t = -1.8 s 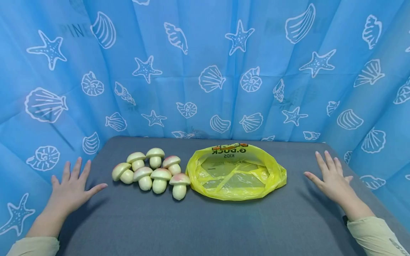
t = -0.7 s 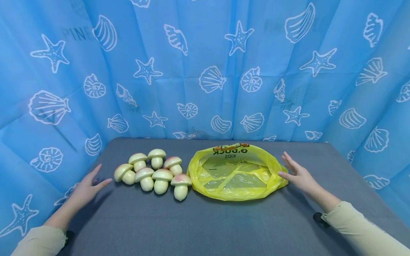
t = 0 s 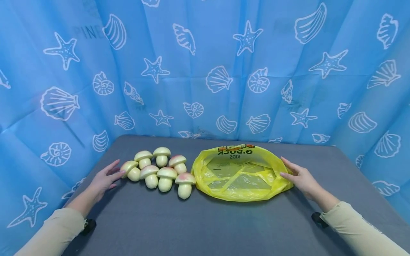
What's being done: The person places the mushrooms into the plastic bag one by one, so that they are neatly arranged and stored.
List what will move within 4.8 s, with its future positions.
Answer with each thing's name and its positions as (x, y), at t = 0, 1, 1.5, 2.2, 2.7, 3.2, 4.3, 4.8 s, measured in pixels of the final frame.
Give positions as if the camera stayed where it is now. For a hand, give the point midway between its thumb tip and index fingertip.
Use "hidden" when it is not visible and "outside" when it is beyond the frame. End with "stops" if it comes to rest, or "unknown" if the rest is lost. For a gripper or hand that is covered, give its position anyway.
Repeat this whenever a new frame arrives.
pale cream toy mushroom: (131, 171) (131, 171) (125, 167) (131, 165) (141, 166) (146, 164) (173, 167) (185, 167)
left hand: (125, 165) (130, 166) (123, 161) (131, 160) (141, 162) (146, 160) (172, 162) (184, 162)

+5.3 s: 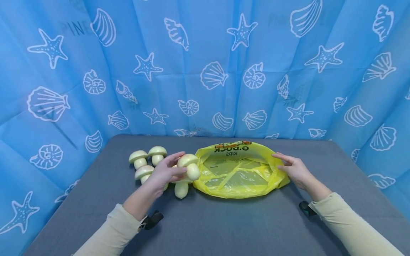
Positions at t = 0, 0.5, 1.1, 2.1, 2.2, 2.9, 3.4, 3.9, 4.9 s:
pale cream toy mushroom: (190, 166) (200, 164) (205, 164) (217, 162) (219, 162) (224, 160) (227, 162) (232, 162) (244, 163)
left hand: (190, 160) (200, 158) (205, 158) (218, 156) (220, 156) (226, 154) (229, 156) (235, 157) (247, 157)

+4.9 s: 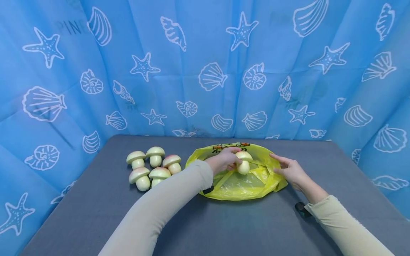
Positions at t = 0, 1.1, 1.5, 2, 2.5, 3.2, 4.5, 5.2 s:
pale cream toy mushroom: (243, 162) (248, 160) (248, 160) stops
left hand: (247, 156) (247, 158) (248, 159) (249, 155) (250, 154) (244, 150) (196, 150) (186, 162)

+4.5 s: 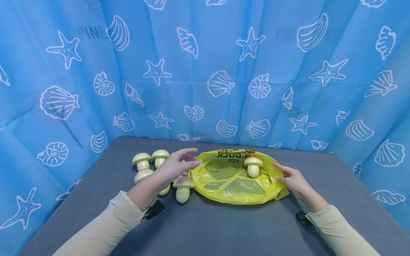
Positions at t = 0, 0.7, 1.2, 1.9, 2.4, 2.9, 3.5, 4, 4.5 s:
toy mushroom with pink-tinged cap: (183, 189) (183, 189) (183, 189) (183, 189) (183, 189) (184, 189) (185, 189) (186, 186) (192, 182)
left hand: (203, 156) (192, 167) (189, 176) (187, 182) (187, 184) (189, 185) (190, 186) (191, 183) (196, 178)

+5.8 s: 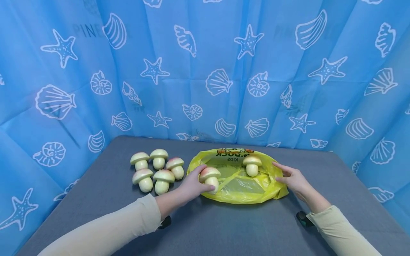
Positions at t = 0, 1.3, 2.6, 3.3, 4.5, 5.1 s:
toy mushroom with pink-tinged cap: (210, 180) (238, 182) (254, 184) (259, 183) stops
left hand: (214, 175) (242, 179) (257, 181) (261, 180) (260, 185) (254, 181)

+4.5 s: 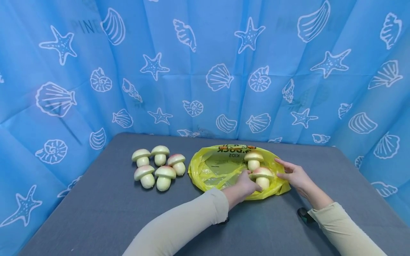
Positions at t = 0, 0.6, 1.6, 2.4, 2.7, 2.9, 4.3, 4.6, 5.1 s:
left hand: (262, 181) (255, 178) (227, 173) (200, 169) (193, 169) (191, 168) (169, 168) (164, 169) (166, 172)

